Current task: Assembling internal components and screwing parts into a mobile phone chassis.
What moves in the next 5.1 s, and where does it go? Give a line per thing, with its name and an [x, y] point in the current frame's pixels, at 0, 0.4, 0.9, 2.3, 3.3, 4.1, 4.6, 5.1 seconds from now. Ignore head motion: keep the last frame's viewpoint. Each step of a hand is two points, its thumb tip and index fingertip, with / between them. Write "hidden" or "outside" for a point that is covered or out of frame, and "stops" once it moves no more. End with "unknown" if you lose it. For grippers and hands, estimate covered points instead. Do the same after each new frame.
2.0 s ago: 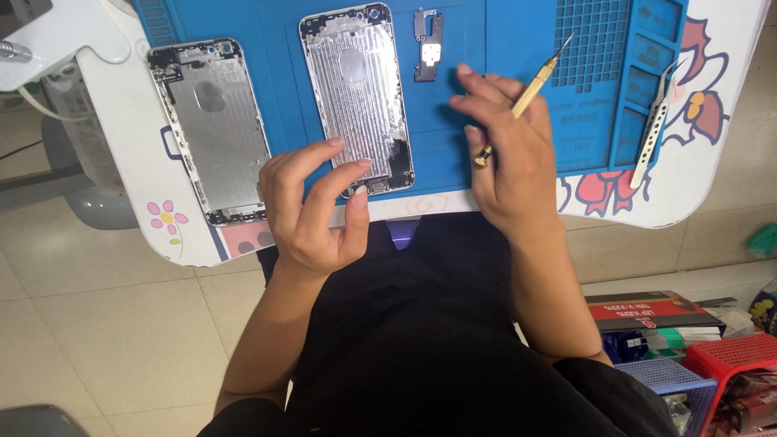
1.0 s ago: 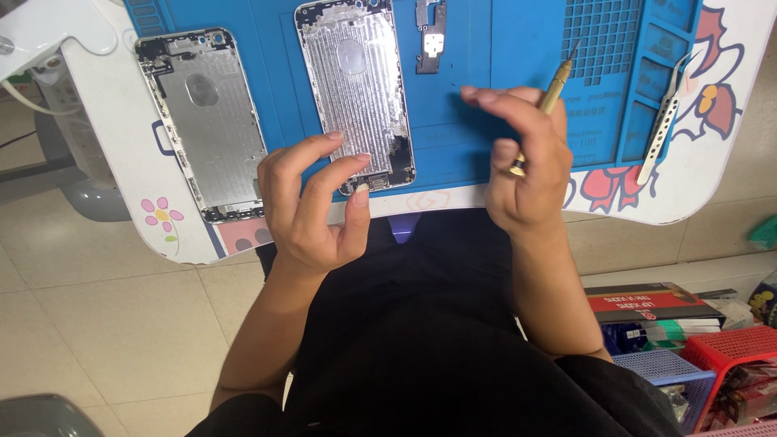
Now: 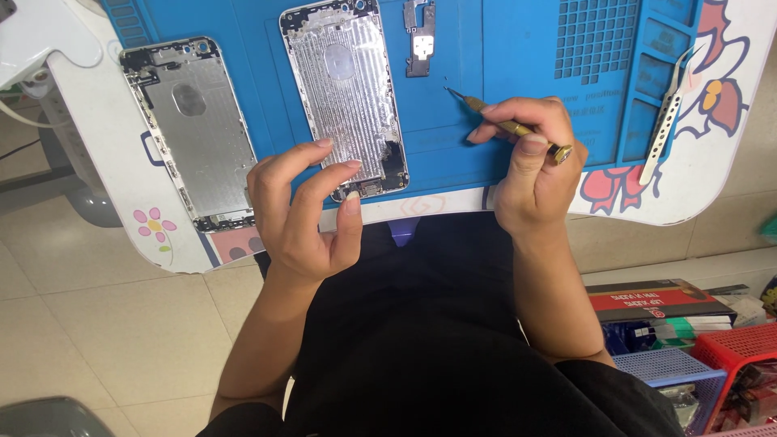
gold precision screwdriver: [512, 126] [515, 141] [475, 160] [456, 172] [454, 175] [456, 171] [465, 165] [485, 147]
left hand: [352, 195]/[348, 168] [354, 190]/[349, 168] [386, 202]/[363, 181] [380, 197]/[371, 195] [388, 198]/[370, 192] [379, 200]/[367, 191] [351, 211]/[364, 194] [372, 211]/[366, 191]
right hand: [532, 137]/[496, 118] [510, 139]/[510, 125] [488, 160]/[461, 152] [460, 177]/[444, 161] [461, 176]/[443, 163] [462, 174]/[446, 160] [468, 167]/[450, 155] [471, 143]/[475, 139]

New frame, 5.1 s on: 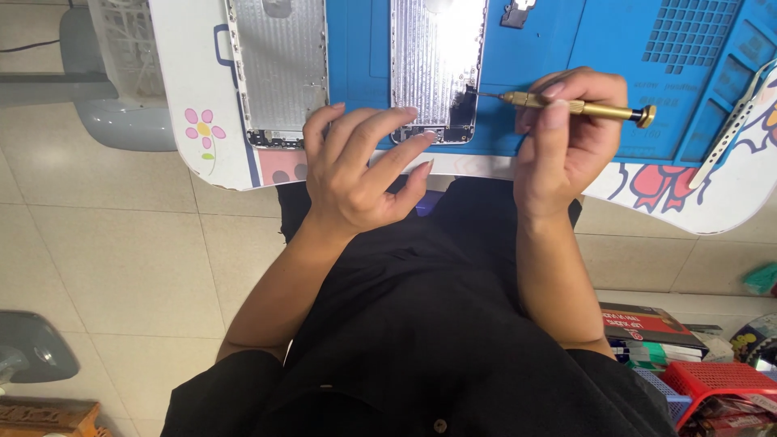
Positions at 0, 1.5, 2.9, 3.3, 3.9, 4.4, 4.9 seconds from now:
gold precision screwdriver: [568, 107] [518, 143] [492, 151] [476, 154] [482, 144] [480, 152] [482, 151]
right hand: [558, 98]/[556, 99] [482, 149]/[493, 126] [452, 141]/[464, 126] [438, 145]/[461, 108] [483, 130]/[495, 135] [467, 134]/[487, 145] [456, 150]/[497, 151]

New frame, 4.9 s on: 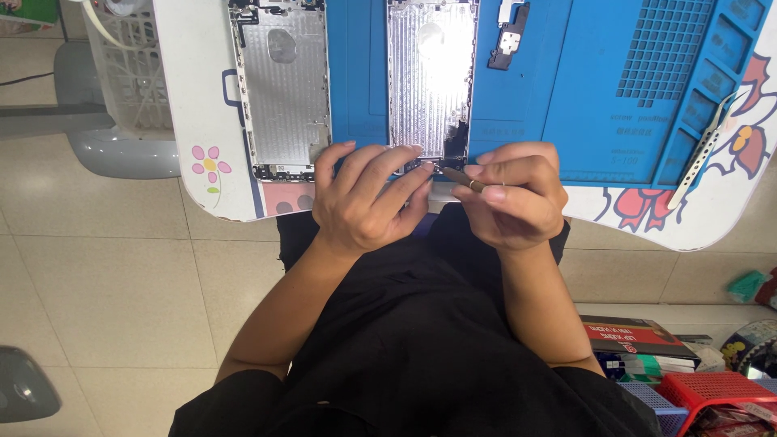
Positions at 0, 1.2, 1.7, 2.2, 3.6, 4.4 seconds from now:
gold precision screwdriver: [474, 185] [472, 183] [471, 183] [482, 164] [566, 123] [537, 155]
left hand: [424, 178]/[426, 166] [424, 177]/[424, 165] [424, 177]/[424, 165] [423, 174]/[424, 164] [426, 173]/[425, 158] [444, 177]/[429, 150]
right hand: [449, 183]/[487, 186] [449, 180]/[483, 182] [450, 175]/[482, 180] [477, 164]/[520, 152] [558, 125]/[563, 123] [567, 157]/[559, 146]

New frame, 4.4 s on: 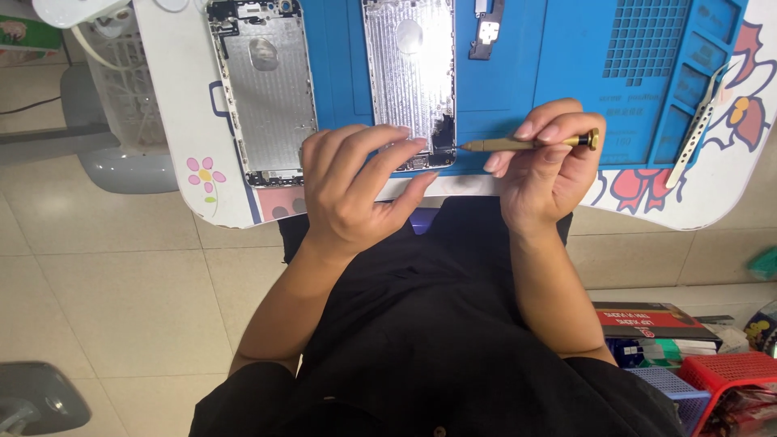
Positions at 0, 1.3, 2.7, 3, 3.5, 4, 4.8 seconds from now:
gold precision screwdriver: [527, 143] [515, 151] [504, 155] [503, 154] [501, 157] [477, 168] [459, 180]
left hand: [433, 171]/[415, 145] [430, 163]/[422, 157] [431, 160]/[417, 160] [428, 161]/[417, 159] [399, 173]/[408, 142] [390, 164]/[411, 137] [391, 174]/[407, 140]
right hand: [558, 143]/[550, 133] [547, 152]/[538, 138] [509, 163]/[497, 141] [507, 163]/[493, 143] [505, 164]/[495, 144] [466, 171]/[468, 157] [432, 193]/[441, 156]

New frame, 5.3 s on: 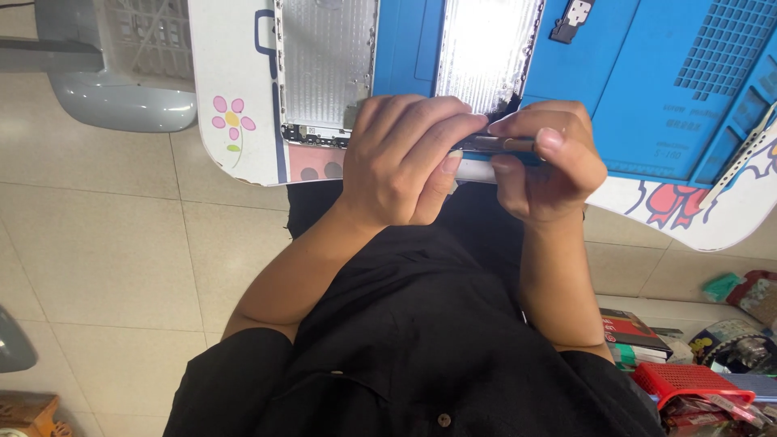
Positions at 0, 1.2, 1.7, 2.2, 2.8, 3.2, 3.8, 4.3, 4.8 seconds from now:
gold precision screwdriver: [507, 144] [510, 160] [512, 161] [511, 161] [507, 159] [569, 140] [659, 82] [670, 16] [622, 10]
left hand: [455, 151]/[475, 117] [462, 153]/[479, 118] [463, 152]/[479, 118] [464, 153]/[479, 118] [461, 152]/[479, 119] [463, 152]/[481, 118] [476, 151]/[486, 117] stops
right hand: [490, 146]/[547, 135] [481, 161]/[534, 161] [506, 148]/[542, 157] [491, 148]/[543, 158] [489, 146]/[532, 155] [555, 143]/[641, 111] [659, 98]/[676, 35] [647, 27]/[655, 12] [620, 21]/outside

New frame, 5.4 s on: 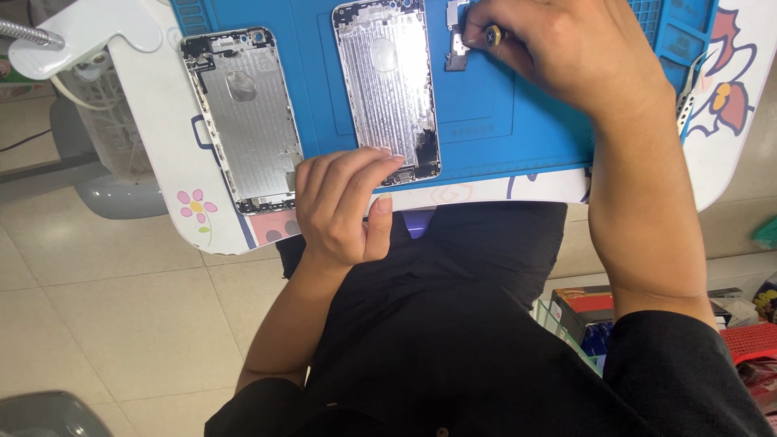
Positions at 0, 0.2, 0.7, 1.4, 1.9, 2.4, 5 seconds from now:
gold precision screwdriver: [490, 35] [485, 34] [521, 26] [485, 30] [499, 38] [493, 54] hidden
right hand: [488, 40]/[491, 29] [496, 41]/[493, 32] [521, 40]/[516, 33] [493, 45]/[495, 33] [496, 49]/[493, 38] [495, 56]/[486, 47] [458, 74]/[497, 23]

